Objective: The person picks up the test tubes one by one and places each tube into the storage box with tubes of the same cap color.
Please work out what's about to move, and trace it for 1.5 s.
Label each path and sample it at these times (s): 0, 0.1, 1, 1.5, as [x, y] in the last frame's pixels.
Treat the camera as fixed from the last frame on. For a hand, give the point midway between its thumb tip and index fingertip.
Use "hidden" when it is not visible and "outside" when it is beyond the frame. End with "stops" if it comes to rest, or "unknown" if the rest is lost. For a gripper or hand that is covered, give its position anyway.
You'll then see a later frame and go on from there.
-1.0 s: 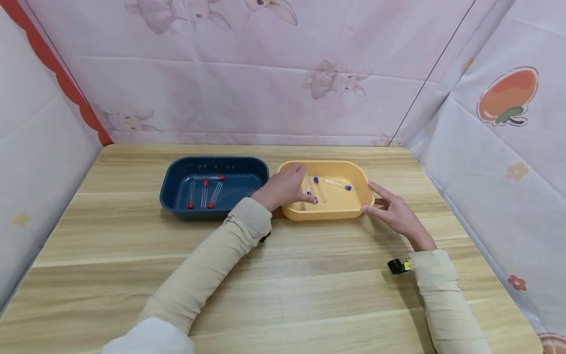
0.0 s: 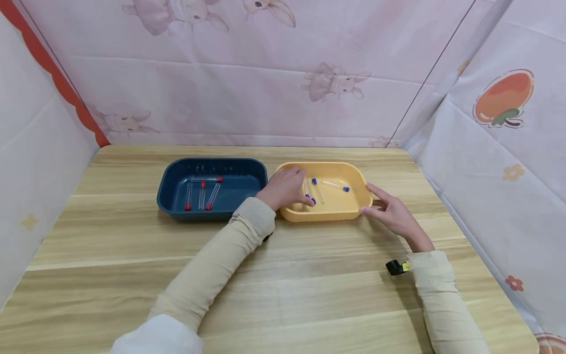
left hand: [305, 192] [305, 192] [305, 185] [304, 176]

